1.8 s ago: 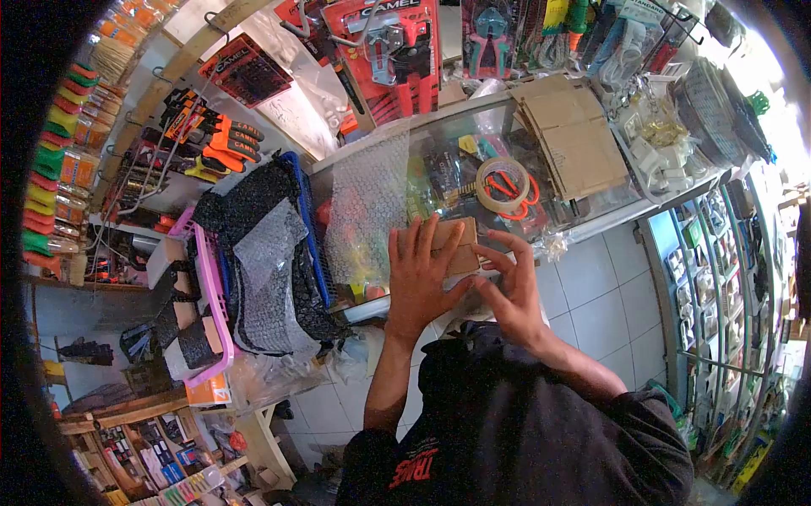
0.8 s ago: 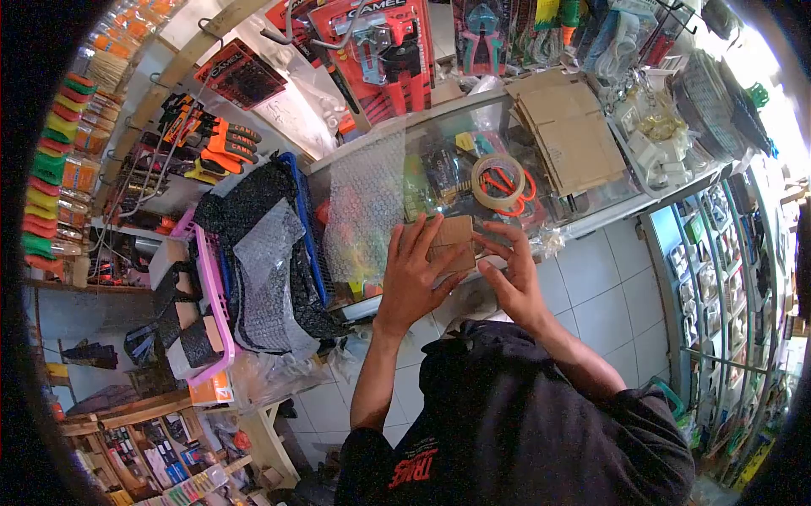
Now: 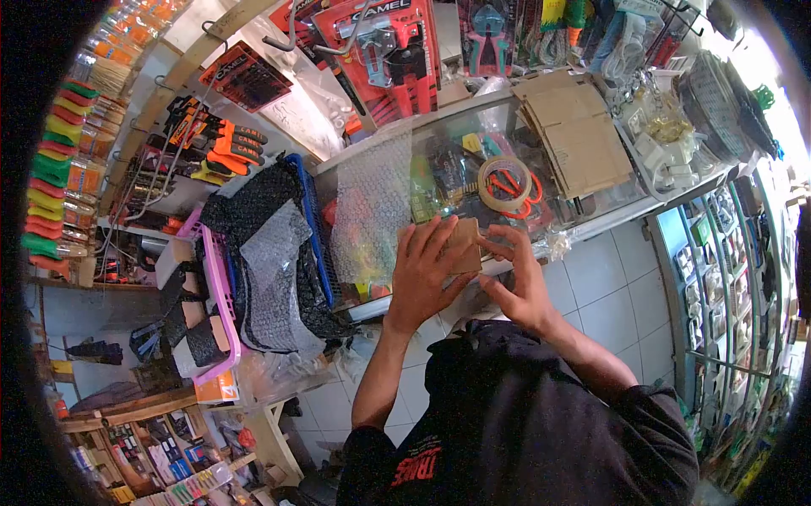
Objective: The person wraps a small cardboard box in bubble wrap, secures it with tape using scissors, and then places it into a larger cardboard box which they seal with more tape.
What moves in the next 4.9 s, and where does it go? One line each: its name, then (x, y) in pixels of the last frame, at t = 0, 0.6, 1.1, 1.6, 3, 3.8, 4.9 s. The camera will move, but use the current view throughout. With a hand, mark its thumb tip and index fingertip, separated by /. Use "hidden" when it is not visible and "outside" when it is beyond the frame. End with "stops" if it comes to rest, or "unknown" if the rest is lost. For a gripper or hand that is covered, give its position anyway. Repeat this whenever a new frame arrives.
right hand: (485, 282)/(497, 226) (505, 260)/(504, 216) (509, 255)/(501, 218) (516, 252)/(502, 222) (481, 241)/(482, 251) (483, 241)/(482, 252) (478, 241)/(474, 264)

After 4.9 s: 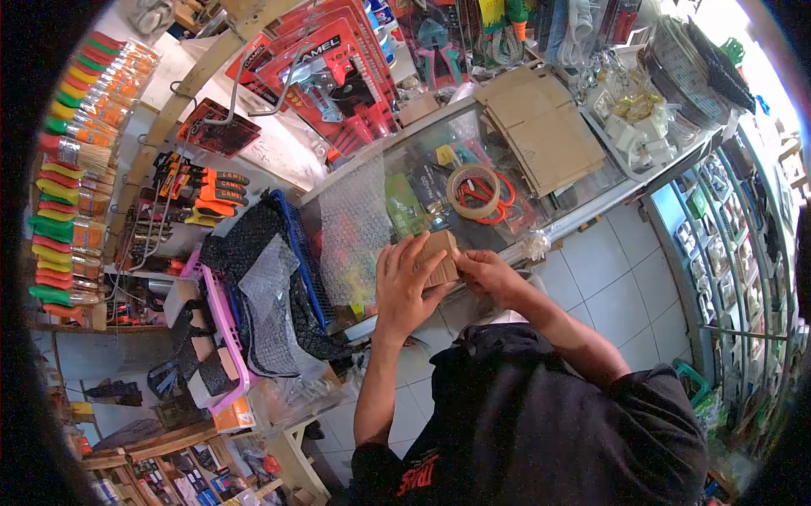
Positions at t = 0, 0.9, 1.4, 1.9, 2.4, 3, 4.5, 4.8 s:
small brown cardboard box: (436, 259) (435, 260) (436, 262) (442, 265) (456, 265) (500, 361) (417, 264) (406, 266)
clear bubble wrap sheet: (354, 230) (354, 230) (354, 230) (354, 230) (354, 230) (354, 230) (399, 227) (399, 237)
left hand: (449, 284)/(446, 250) (451, 288)/(449, 256) (450, 287)/(444, 257) (451, 285)/(445, 253) (451, 291)/(435, 244) (496, 354)/(497, 326) (451, 336)/(448, 321) (454, 338)/(451, 324)
right hand: (452, 251)/(453, 274) (455, 254)/(457, 278) (468, 265)/(477, 285) (588, 320)/(591, 327) (616, 330)/(614, 336) (565, 355)/(545, 326) (450, 261)/(431, 223) (446, 283)/(423, 233)

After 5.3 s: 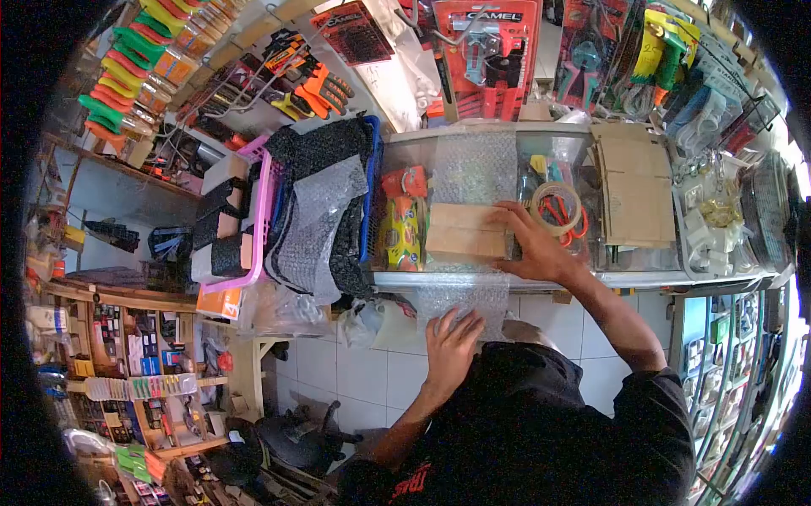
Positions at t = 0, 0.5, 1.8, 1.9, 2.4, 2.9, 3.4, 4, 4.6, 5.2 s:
clear bubble wrap sheet: (469, 234) (470, 241) (466, 217) (467, 209) (464, 212) (463, 218) (465, 252) (463, 248) (465, 239) (459, 240)
left hand: (472, 338)/(481, 321) (476, 340)/(484, 324) (468, 314)/(478, 302) (471, 278)/(473, 273) (479, 224)/(470, 211) (445, 244)/(435, 233) (450, 360)/(455, 353) (448, 347)/(452, 339) (442, 334)/(443, 325) (439, 316)/(438, 310)
right hand: (498, 265)/(492, 217) (501, 251)/(494, 208) (504, 272)/(489, 234) (508, 272)/(490, 231) (489, 244)/(494, 231) (505, 242)/(498, 232) (503, 276)/(495, 236) (497, 272)/(488, 233) (502, 275)/(495, 235) (499, 277)/(488, 239)

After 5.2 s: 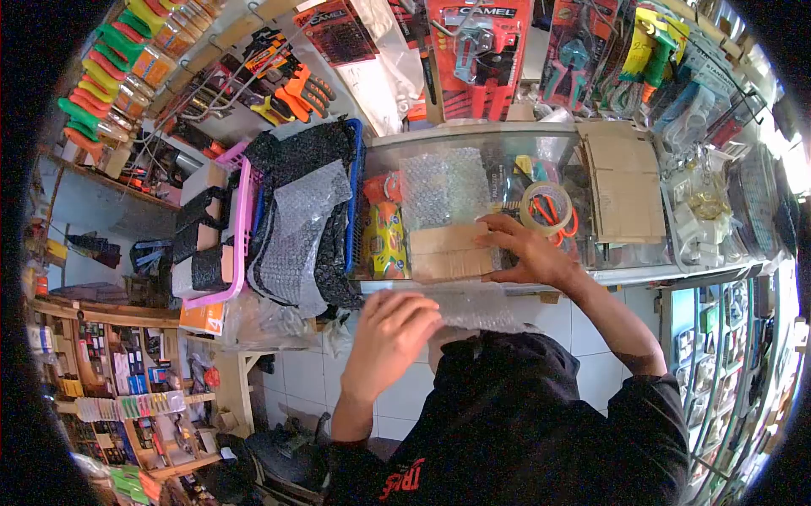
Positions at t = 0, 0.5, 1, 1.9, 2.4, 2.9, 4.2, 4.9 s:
small brown cardboard box: (452, 252) (458, 250) (453, 246) (455, 246) (450, 248) (447, 251) (443, 238) (445, 227)
clear bubble wrap sheet: (450, 244) (450, 225) (452, 216) (451, 217) (447, 216) (448, 216) (442, 212) (444, 207)
left hand: (434, 325)/(433, 319) (437, 222)/(422, 216) (436, 217)/(426, 214) (438, 223)/(424, 227) (439, 224)/(427, 229) (453, 285)/(448, 213) (432, 212)/(438, 161) (437, 186)/(425, 171)
right hand: (492, 281)/(479, 242) (491, 278)/(492, 239) (479, 225)/(492, 226) (498, 233)/(514, 228) (457, 277)/(451, 238) (461, 279)/(453, 232) (469, 257)/(446, 212) (469, 255)/(445, 207)

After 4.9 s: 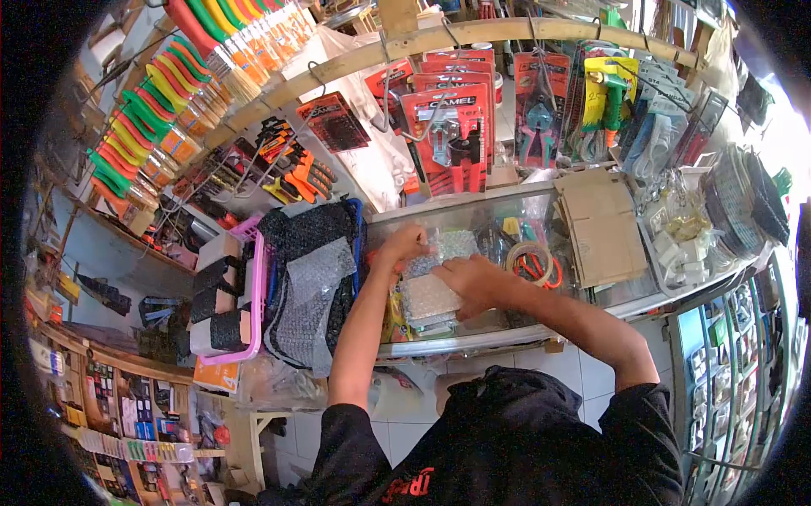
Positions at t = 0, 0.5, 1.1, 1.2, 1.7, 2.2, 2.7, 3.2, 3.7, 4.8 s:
clear bubble wrap sheet: (438, 275) (439, 279) (445, 293) (446, 295) (453, 293) (448, 299) (441, 302) (437, 305) (443, 297) (456, 288)
left hand: (432, 256)/(421, 242) (435, 263)/(416, 260) (435, 283)/(423, 287) (432, 286)/(421, 290) (436, 289)/(422, 294) (439, 293)/(429, 288) (450, 314)/(444, 279) (450, 313)/(446, 279) stops
right hand: (463, 315)/(438, 275) (463, 316)/(437, 274) (462, 316)/(447, 283) (462, 317)/(452, 286) (466, 267)/(458, 240) (467, 283)/(464, 276) (459, 300)/(457, 285) (452, 293)/(453, 287) (455, 298)/(451, 288) (461, 309)/(462, 299)

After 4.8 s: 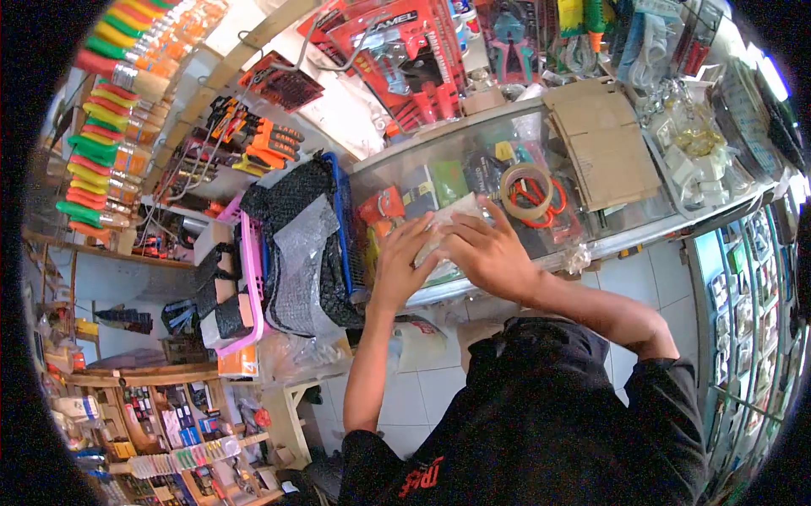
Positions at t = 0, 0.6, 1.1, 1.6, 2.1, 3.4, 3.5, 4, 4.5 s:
small brown cardboard box: (441, 230) (458, 228) (443, 235) (444, 246) (442, 237) (413, 216) stops
clear bubble wrap sheet: (441, 228) (459, 227) (444, 234) (444, 244) (440, 235) (413, 216) stops
roll of clear packing tape: (526, 191) (526, 191) (526, 191) (526, 191) (526, 191) (524, 273) (523, 295) (509, 346) (528, 306)
left hand: (442, 256)/(434, 226) (454, 261)/(433, 219) (451, 272)/(454, 254) (448, 269)/(446, 275) (451, 272)/(445, 265) (422, 253)/(409, 232) (424, 256)/(405, 229) (493, 298)/(490, 290) (511, 274)/(500, 272)
right hand: (452, 251)/(450, 239) (616, 235)/(618, 231) (581, 263)/(578, 256) (581, 272)/(581, 254) (469, 278)/(453, 233) (564, 298)/(543, 291) (564, 321)/(543, 307) (559, 371)/(538, 349) (523, 336)/(529, 316)

